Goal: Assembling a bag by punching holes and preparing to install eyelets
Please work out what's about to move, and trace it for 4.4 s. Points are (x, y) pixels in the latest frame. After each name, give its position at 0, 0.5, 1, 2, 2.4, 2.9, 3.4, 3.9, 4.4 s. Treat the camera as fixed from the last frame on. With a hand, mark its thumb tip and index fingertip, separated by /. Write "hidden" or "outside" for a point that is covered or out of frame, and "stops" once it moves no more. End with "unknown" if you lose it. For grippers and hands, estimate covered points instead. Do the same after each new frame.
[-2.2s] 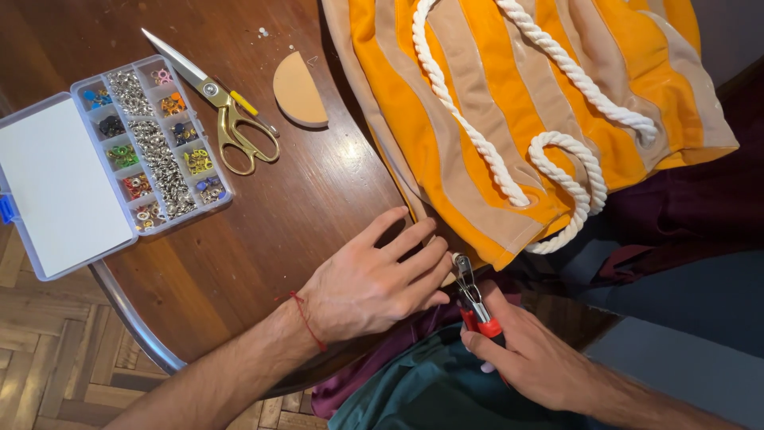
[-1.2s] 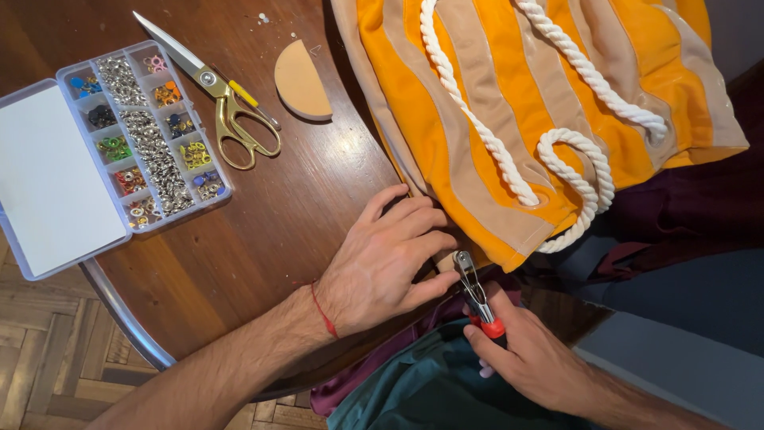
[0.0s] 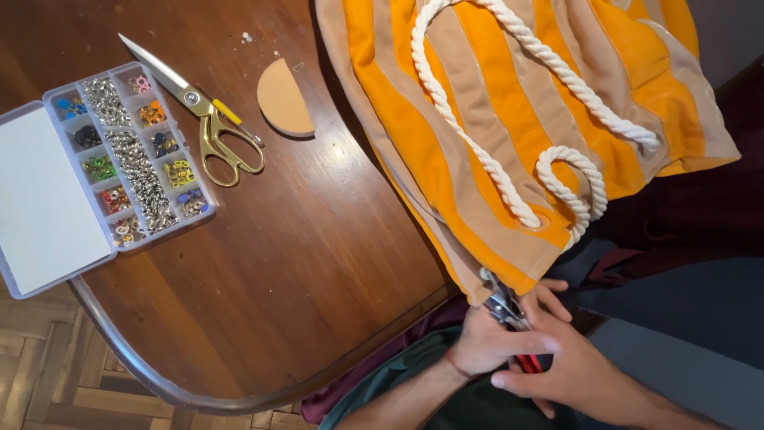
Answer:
red-handled snap pliers: (513, 325) (516, 310) (516, 303) (560, 299) (549, 290) (548, 286) (534, 305) (524, 336) (626, 142)
orange and beige striped bag with rope handles: (525, 113) (526, 115) (520, 111) (522, 94) (520, 87) (521, 93) (514, 100) (538, 105) (550, 103)
left hand: (557, 339)/(542, 331) (551, 306)/(550, 300) (551, 292)/(551, 268) (578, 271)/(596, 280) (601, 242)/(583, 237) (620, 252)/(547, 200) (560, 314)/(570, 279) (469, 318)/(452, 335) (457, 309)/(457, 303)
right hand: (493, 373)/(487, 310) (498, 330)/(515, 351) (539, 269)/(545, 350) (591, 309)/(597, 276) (487, 280)/(499, 253) (575, 279)/(559, 260) (550, 275)/(513, 262) (520, 355)/(474, 325) (589, 171)/(593, 98)

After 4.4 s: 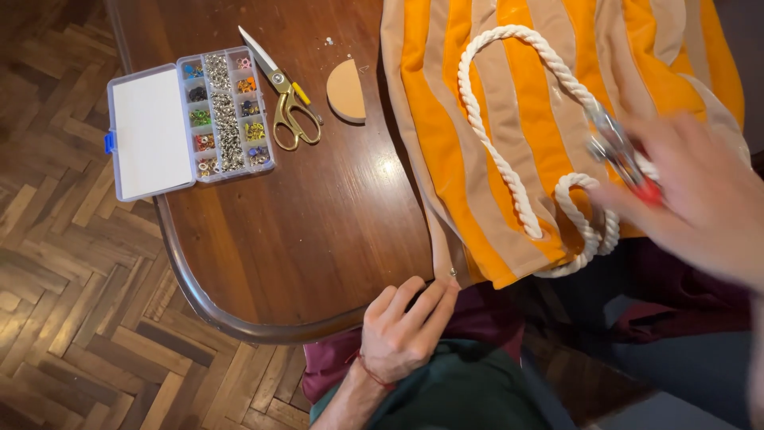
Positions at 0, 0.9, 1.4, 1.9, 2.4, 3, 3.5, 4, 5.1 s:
red-handled snap pliers: (630, 167) (536, 114) stops
orange and beige striped bag with rope handles: (561, 119) (556, 107) (552, 107) (550, 109) (550, 108) (545, 110) (547, 106) (547, 103) (535, 103)
left hand: (452, 289)/(453, 284) (460, 282)/(453, 276) (455, 276)/(448, 278) (459, 280)/(451, 273) (438, 260)/(415, 238) (430, 253)/(409, 230) (446, 267)/(414, 222) (452, 263)/(449, 267) (434, 271)/(442, 275)
right hand: (594, 189)/(612, 131) (469, 287)/(456, 263) (467, 286)/(456, 257) (469, 292)/(464, 255) (442, 238)/(423, 208) (419, 222)/(412, 211) (441, 267)/(434, 234) (465, 289)/(458, 258) (560, 162)/(561, 141)

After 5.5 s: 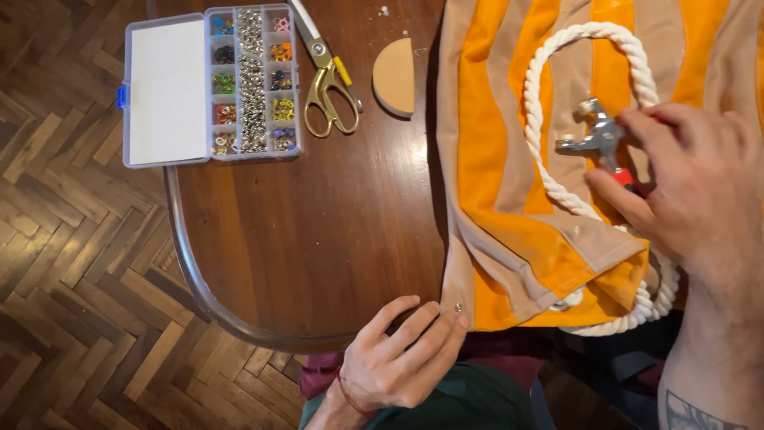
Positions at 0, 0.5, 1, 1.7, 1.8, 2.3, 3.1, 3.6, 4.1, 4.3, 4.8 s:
red-handled snap pliers: (614, 142) (602, 181) stops
orange and beige striped bag with rope handles: (615, 141) (594, 147) (568, 158) (584, 158) (586, 154) (582, 155) (572, 151) (579, 150) (575, 150) (577, 152) (582, 164)
yellow seam ripper: (343, 72) (343, 72) (383, 120) (470, 226) (476, 269) (470, 267) (474, 285) (480, 282) (474, 298) (472, 308) (379, 175)
left hand: (467, 323)/(462, 326) (459, 317)/(446, 324) (446, 321)/(440, 317) (437, 321)/(436, 321) (435, 335)/(441, 327) (448, 316)/(447, 314) (440, 312)/(443, 314) (442, 315)/(447, 311) (438, 320)/(442, 318) (435, 321)/(435, 326) (434, 328)/(436, 326)
right hand: (589, 176)/(628, 114) (643, 154)/(648, 129) (339, 71)/(365, 76) (466, 257)/(460, 246) (469, 286)/(471, 281) (467, 283)/(466, 280) (471, 299)/(459, 283) (475, 297)/(464, 282) (462, 299)/(457, 290) (466, 305)/(452, 301) (447, 174)/(418, 183)

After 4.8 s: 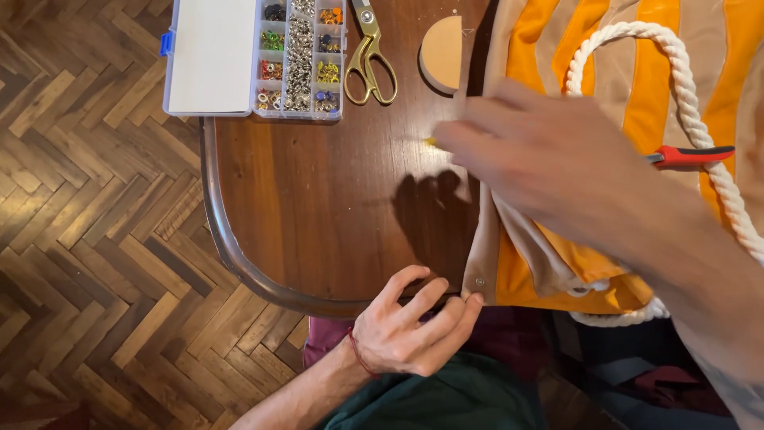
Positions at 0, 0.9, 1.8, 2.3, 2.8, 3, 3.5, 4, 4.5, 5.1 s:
orange and beige striped bag with rope handles: (645, 143) (683, 152) (696, 154) (676, 149) (673, 156) (688, 164) (710, 174) (712, 175) (711, 175) (697, 162)
yellow seam ripper: (432, 142) (409, 131) stops
left hand: (473, 297)/(475, 295) (486, 303)/(478, 300) (513, 308)/(512, 311) (488, 331)/(483, 313) (467, 321)/(475, 315) (466, 305)/(510, 297) (477, 298)/(507, 280) (496, 306)/(509, 282) (522, 312)/(504, 277) (497, 316)/(495, 303)
right hand: (498, 149)/(469, 154) (537, 312)/(547, 294) (635, 303)/(651, 305) (517, 297)/(513, 302) (520, 318)/(509, 302) (518, 318)/(488, 278) (501, 292)/(512, 263) (509, 281)/(518, 276) (518, 285)/(529, 273) (511, 297)/(517, 304)

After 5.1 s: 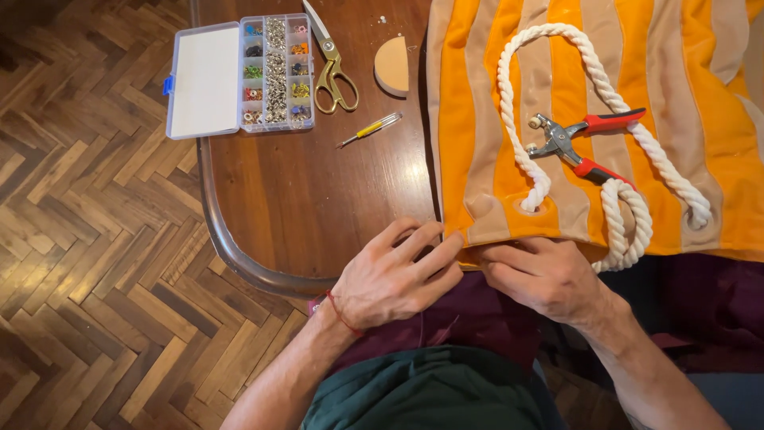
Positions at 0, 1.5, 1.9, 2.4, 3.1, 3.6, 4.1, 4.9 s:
orange and beige striped bag with rope handles: (591, 116) (588, 110) (591, 107) (592, 112) (596, 116) (607, 112) (612, 99) (587, 71)
left hand: (455, 266)/(457, 261) (452, 273)/(458, 268) (446, 269)/(452, 267) (450, 275)/(452, 272) (465, 240)/(473, 241) (489, 238)/(507, 181) (483, 200)/(479, 153) (467, 207)/(460, 182)
right hand: (477, 264)/(485, 271) (496, 275)/(472, 260) (488, 268)/(472, 263) (479, 273)/(468, 258) (462, 270)/(473, 249) (489, 233)/(494, 226) (495, 198)/(498, 174) (377, 128)/(375, 121)

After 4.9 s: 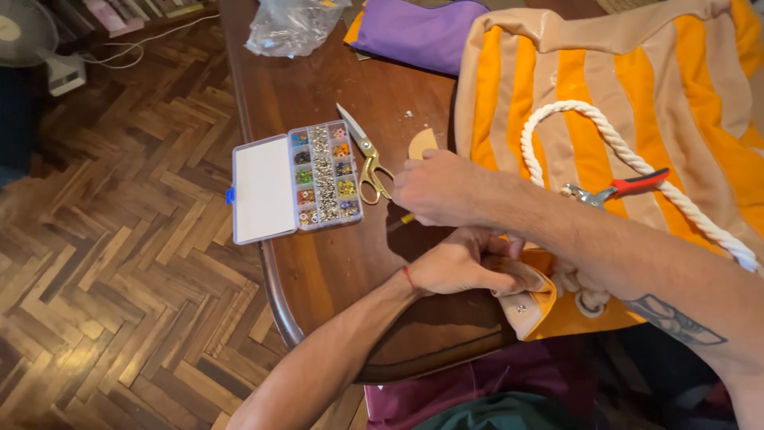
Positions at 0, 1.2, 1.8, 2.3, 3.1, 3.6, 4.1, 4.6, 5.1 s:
orange and beige striped bag with rope handles: (615, 161) (621, 185) stops
yellow seam ripper: (409, 217) (532, 332) (527, 331) (526, 329) (517, 325) (515, 318) (514, 314) stops
left hand: (520, 286)/(509, 263) (511, 289)/(516, 273) (501, 285)/(503, 276) (494, 286)/(504, 276) (493, 287)/(497, 278) (486, 288)/(486, 260) (489, 287)/(482, 250) (482, 283)/(482, 251) (483, 283)/(484, 249)
right hand: (417, 211)/(415, 205) (528, 329)/(543, 346) (523, 330)/(538, 350) (520, 325)/(536, 347) (510, 323)/(529, 345) (505, 317)/(527, 340) (506, 311)/(526, 339) (501, 310)/(519, 326) (503, 307)/(519, 324)

